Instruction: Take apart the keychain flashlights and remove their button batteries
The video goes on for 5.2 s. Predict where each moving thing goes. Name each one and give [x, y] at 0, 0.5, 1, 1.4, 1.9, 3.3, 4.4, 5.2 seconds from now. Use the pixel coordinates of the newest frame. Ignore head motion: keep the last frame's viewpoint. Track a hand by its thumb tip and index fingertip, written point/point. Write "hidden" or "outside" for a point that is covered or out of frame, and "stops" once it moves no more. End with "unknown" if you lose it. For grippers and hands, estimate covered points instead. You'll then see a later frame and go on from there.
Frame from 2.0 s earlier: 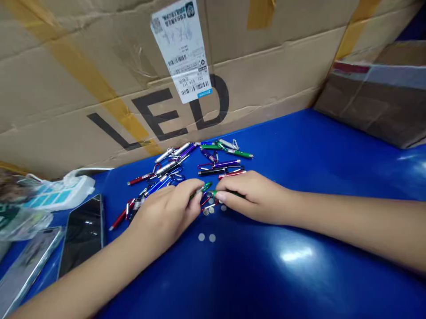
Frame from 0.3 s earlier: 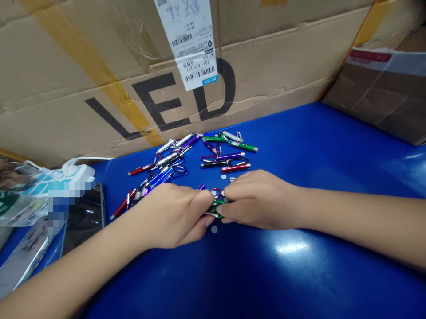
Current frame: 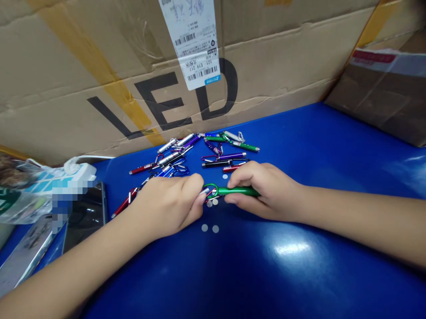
green flashlight: [237, 191] [232, 192] [232, 193] [232, 193] [232, 191] [238, 180] [219, 175] [216, 174]
green carabiner clip: [210, 191] [210, 183] [211, 181] [209, 179] [209, 179] [208, 171] [199, 178] [198, 177]
left hand: [201, 192]/[192, 201] [203, 185]/[194, 195] [206, 186]/[194, 196] [204, 183]/[193, 192] [205, 185]/[193, 194] [206, 181]/[201, 190] [201, 182]/[188, 188] [200, 194]/[192, 199]
right hand: [225, 197]/[229, 188] [222, 195]/[232, 190] [221, 196]/[233, 194] [222, 196]/[234, 196] [223, 192]/[234, 193] [226, 176]/[238, 177] [225, 176]/[219, 174] [234, 183]/[228, 184]

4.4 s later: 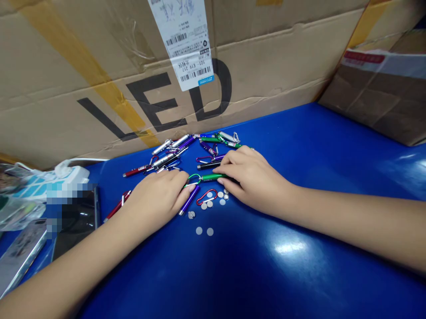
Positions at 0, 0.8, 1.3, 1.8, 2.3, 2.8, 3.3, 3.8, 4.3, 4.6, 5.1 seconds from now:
purple flashlight: [189, 200] [193, 195] [189, 173] [198, 186] [200, 197] [200, 197] [196, 189] [193, 185] [200, 191] stops
button battery: hidden hidden hidden [217, 179] [210, 196] [206, 197] hidden hidden hidden hidden hidden
left hand: [195, 185]/[183, 190] [194, 196]/[186, 202] [187, 172]/[191, 168] [198, 192]/[204, 183] [200, 202]/[206, 192] [201, 203]/[207, 193] [196, 196]/[199, 184] [195, 193]/[194, 179] [199, 199]/[203, 188] stops
right hand: [219, 178]/[214, 175] [228, 185]/[222, 186] [229, 191]/[226, 190] [220, 182]/[219, 178] [214, 198]/[207, 192] [212, 200]/[206, 190] [218, 198]/[219, 194] [228, 201]/[228, 199] [227, 195]/[228, 196] [228, 189]/[228, 194] [223, 186]/[222, 187]

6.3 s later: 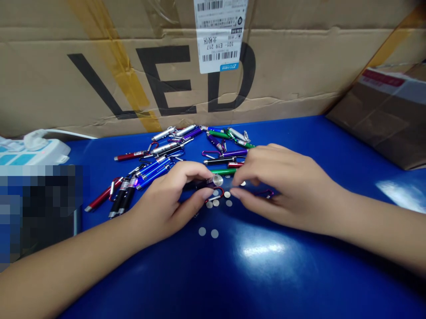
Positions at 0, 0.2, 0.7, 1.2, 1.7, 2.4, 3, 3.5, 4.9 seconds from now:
button battery: [229, 203] [229, 203] [228, 202] [227, 201] [223, 191] [221, 185] [220, 181] [221, 183] hidden
button battery: hidden hidden hidden hidden hidden [216, 203] [216, 203] [213, 205] [221, 180]
left hand: [208, 191]/[212, 177] [208, 193]/[210, 179] [208, 193]/[213, 179] [207, 194]/[214, 180] [211, 195]/[220, 187] [208, 191]/[216, 181] [206, 191]/[213, 177] stops
right hand: [235, 190]/[235, 190] [237, 201]/[237, 203] [230, 200]/[232, 205] [231, 197]/[232, 205] [232, 183]/[232, 192] [243, 189]/[236, 198] [223, 205]/[221, 202] [217, 206]/[218, 201] [232, 183]/[236, 192]

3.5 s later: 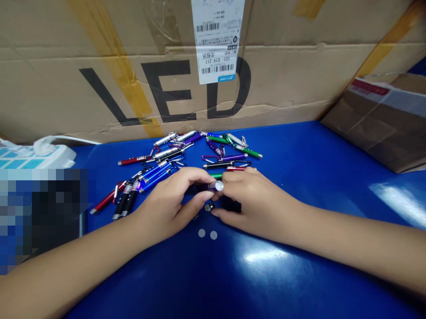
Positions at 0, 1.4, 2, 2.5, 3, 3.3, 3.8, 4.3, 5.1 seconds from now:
purple flashlight: [209, 186] [207, 186] [208, 186] [206, 182] [207, 184] [205, 187] [213, 189] [215, 195] [217, 199]
silver end cap: hidden hidden hidden [235, 180] [224, 178] [224, 181] [226, 188] [228, 196] [230, 198]
button battery: [212, 207] [219, 183] [219, 183] [217, 180] hidden hidden hidden hidden hidden
left hand: [207, 194]/[212, 182] [207, 193]/[212, 182] [207, 192]/[212, 182] [209, 190]/[211, 179] [208, 192]/[211, 180] [208, 192]/[215, 182] [209, 194]/[216, 190] [203, 205]/[216, 203] [207, 197]/[196, 211]
right hand: [216, 208]/[217, 204] [229, 186]/[233, 195] [234, 182]/[222, 177] [241, 179]/[238, 180] [231, 177]/[230, 180] [230, 180]/[229, 183] [229, 190]/[233, 195] [225, 196]/[233, 200] [228, 195]/[234, 202]

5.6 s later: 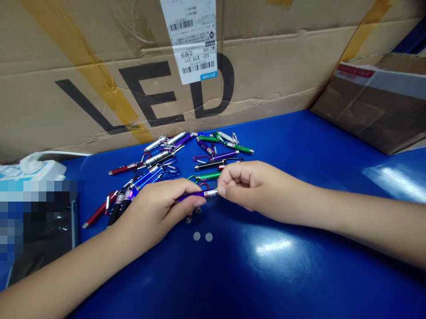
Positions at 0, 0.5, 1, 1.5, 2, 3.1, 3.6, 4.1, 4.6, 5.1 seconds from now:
purple flashlight: [198, 195] [208, 198] [208, 204] [209, 200] [198, 188] [205, 189] [202, 189] [194, 183] [188, 192] [191, 195]
purple carabiner clip: hidden hidden hidden hidden hidden hidden [248, 197] [216, 189] stops
silver end cap: [219, 191] [221, 196] [221, 205] [219, 194] [217, 184] [221, 189] [214, 185] [195, 165] [198, 169] [202, 172]
left hand: [203, 196]/[201, 204] [199, 198]/[196, 209] [201, 203]/[202, 216] [205, 202]/[206, 204] [202, 193]/[197, 191] [207, 193]/[206, 192] [198, 193]/[205, 197] [187, 188]/[205, 189] [205, 186]/[205, 198] [210, 185]/[211, 198]
right hand: [220, 192]/[226, 197] [220, 197]/[226, 198] [220, 204]/[237, 207] [213, 193]/[234, 211] [216, 183]/[235, 196] [220, 173]/[239, 201] [254, 200]/[248, 198] [219, 197]/[219, 194] [215, 200]/[221, 201] [220, 193]/[222, 186]

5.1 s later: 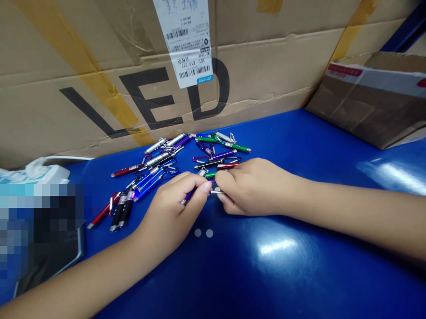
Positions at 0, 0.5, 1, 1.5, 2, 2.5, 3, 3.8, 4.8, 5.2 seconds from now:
purple flashlight: [192, 193] [196, 182] [206, 195] [206, 196] [198, 181] [190, 178] [195, 183] [180, 176] hidden hidden
purple carabiner clip: [216, 190] [223, 166] [216, 181] [216, 182] [214, 174] [218, 171] [227, 180] [190, 176] hidden hidden
silver end cap: [201, 171] [205, 175] [218, 188] [218, 187] [207, 175] [205, 174] [215, 177] hidden hidden hidden
red flashlight: [228, 166] [228, 166] [228, 166] [228, 166] hidden hidden hidden [229, 162] [228, 173] [220, 182]
left hand: [209, 183]/[210, 196] [200, 194]/[207, 201] [215, 209]/[202, 216] [220, 205]/[196, 217] [200, 195]/[207, 194] [194, 181]/[197, 170] [199, 187]/[202, 176] [176, 180]/[178, 176] [204, 213]/[203, 204] [208, 203]/[206, 198]
right hand: [219, 191]/[221, 185] [228, 171]/[230, 169] [221, 186]/[226, 187] [221, 184]/[227, 184] [221, 183]/[226, 182] [222, 178]/[229, 178] [225, 184]/[214, 177] [238, 160]/[234, 158] [232, 176]/[222, 174] [224, 189]/[209, 178]

